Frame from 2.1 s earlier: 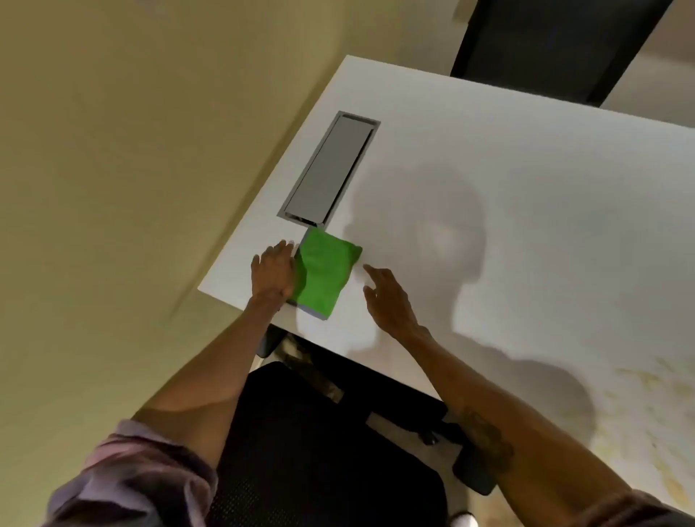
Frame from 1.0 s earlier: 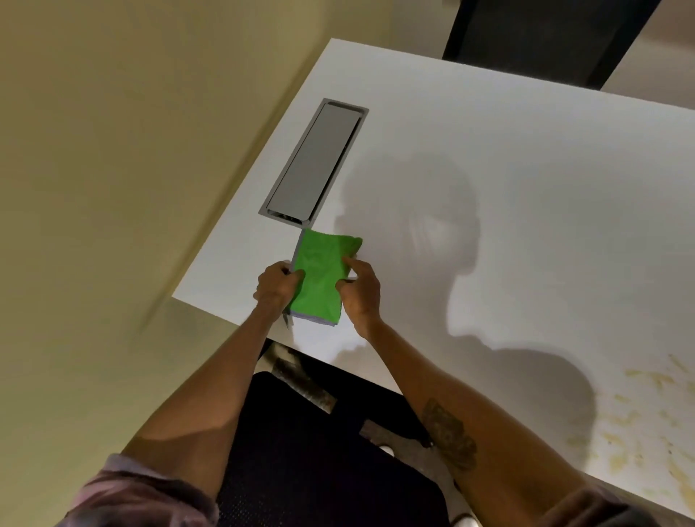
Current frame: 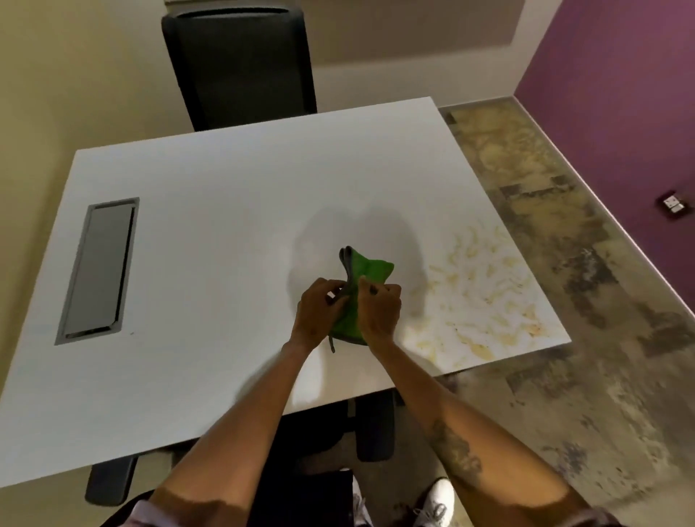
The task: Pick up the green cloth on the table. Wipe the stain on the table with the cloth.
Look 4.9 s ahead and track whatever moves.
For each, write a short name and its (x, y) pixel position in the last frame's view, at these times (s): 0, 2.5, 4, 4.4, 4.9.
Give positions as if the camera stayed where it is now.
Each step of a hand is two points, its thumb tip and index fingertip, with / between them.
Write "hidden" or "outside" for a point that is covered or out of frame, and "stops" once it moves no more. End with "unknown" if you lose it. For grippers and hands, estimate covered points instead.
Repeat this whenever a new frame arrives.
green cloth with gray trim: (355, 293) (493, 363) hidden (564, 312) (533, 252)
left hand: (345, 296)/(346, 287) (391, 289)/(377, 271) (390, 290)/(376, 274) (384, 293)/(373, 274) (401, 288)/(379, 270)
right hand: (365, 278)/(364, 290) (511, 360)/(521, 367) unknown

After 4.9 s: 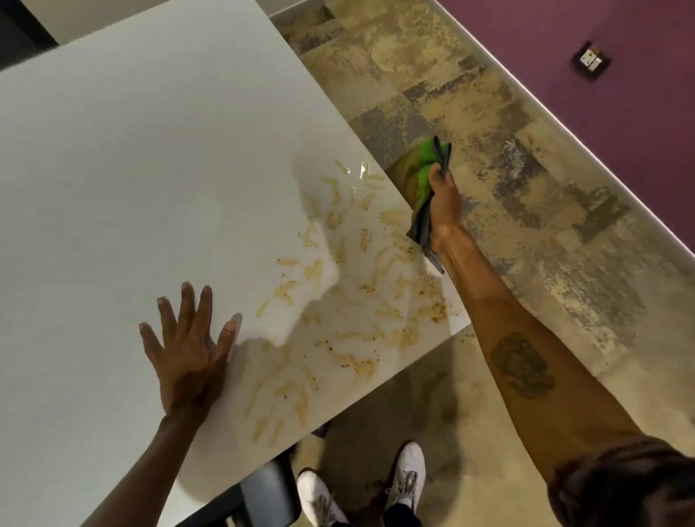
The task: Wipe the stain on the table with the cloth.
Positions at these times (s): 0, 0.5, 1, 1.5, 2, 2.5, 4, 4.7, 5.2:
green cloth with gray trim: (424, 193) (370, 144) (365, 152) (357, 185) (350, 162) (358, 177) (384, 257) (334, 187) (338, 263)
left hand: (228, 321)/(203, 291) (225, 322)/(202, 291) (227, 321)/(202, 290) (222, 319)/(200, 288) (225, 321)/(204, 292) (217, 323)/(199, 292) (198, 342)/(190, 305) (199, 340)/(192, 304) (196, 343)/(187, 306)
right hand: (432, 168)/(428, 164) (367, 123)/(368, 111) (332, 157)/(332, 140) (334, 202)/(320, 175) (325, 162)/(314, 133) (336, 174)/(325, 147) (371, 234)/(393, 216) (305, 183)/(301, 156) (313, 272)/(296, 251)

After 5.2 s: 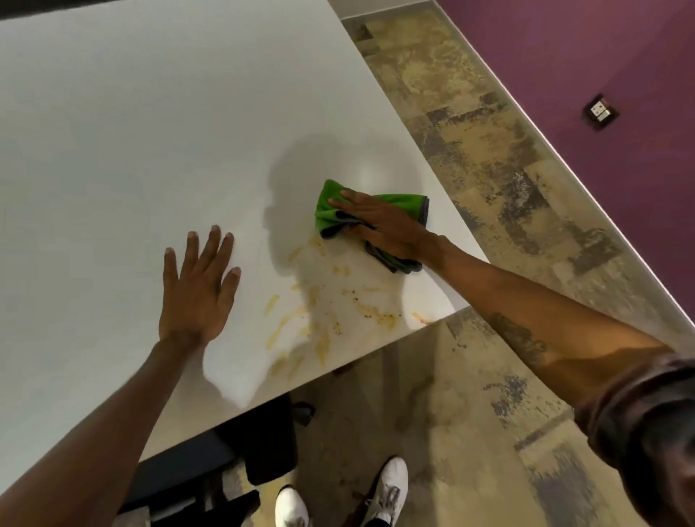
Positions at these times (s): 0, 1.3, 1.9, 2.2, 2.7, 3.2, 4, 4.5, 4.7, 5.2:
green cloth with gray trim: (374, 221) (357, 244) (323, 206) (315, 233) (326, 287) (324, 330) (288, 266) (270, 344) (277, 360) (341, 353)
left hand: (232, 270)/(225, 238) (224, 298)/(221, 263) (221, 298)/(219, 263) (213, 296)/(210, 263) (208, 299)/(207, 265) (203, 317)/(203, 280) (185, 314)/(179, 279) (182, 317)/(174, 285) stops
right hand: (350, 225)/(336, 204) (344, 217)/(367, 207) (292, 196)/(295, 170) (283, 232)/(276, 205) (302, 292)/(285, 271) (293, 312)/(312, 277) (255, 260)/(254, 228) (233, 378)/(215, 343) (244, 392)/(229, 366) (328, 376)/(303, 372)

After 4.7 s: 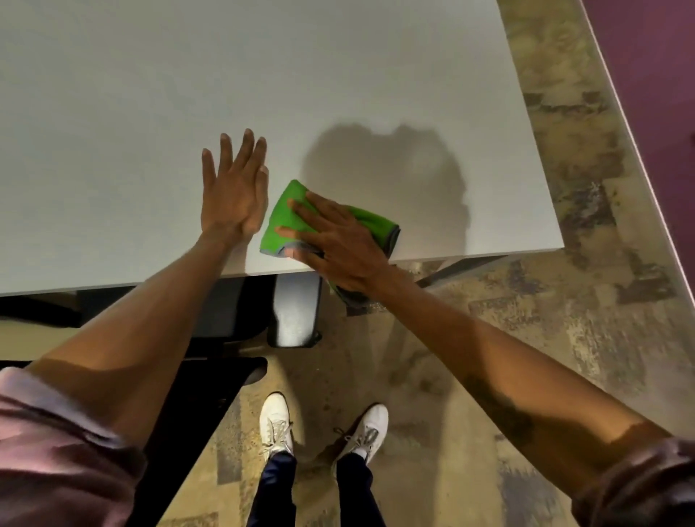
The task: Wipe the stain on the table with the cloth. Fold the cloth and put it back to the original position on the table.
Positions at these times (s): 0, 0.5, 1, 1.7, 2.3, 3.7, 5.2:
green cloth with gray trim: (329, 235) (388, 249) (455, 245) (345, 256) (462, 254) (508, 174) outside
left hand: (260, 170)/(259, 143) (260, 170)/(257, 145) (260, 166)/(255, 141) (262, 170)/(258, 145) (288, 195)/(280, 168) (434, 122)/(444, 132) outside
right hand: (295, 249)/(285, 226) (371, 264)/(349, 253) (427, 254)/(411, 234) (326, 275)/(299, 258) (446, 268)/(421, 254) (530, 105)/(525, 66) outside

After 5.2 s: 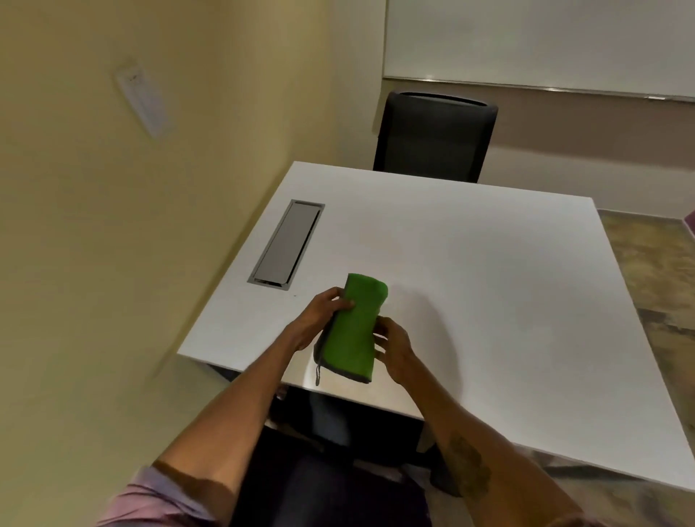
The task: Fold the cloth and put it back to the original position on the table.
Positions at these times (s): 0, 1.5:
green cloth with gray trim: (352, 327) (287, 321)
left hand: (353, 301)/(355, 299) (273, 310)/(262, 296)
right hand: (378, 323)/(367, 324) (309, 320)/(313, 311)

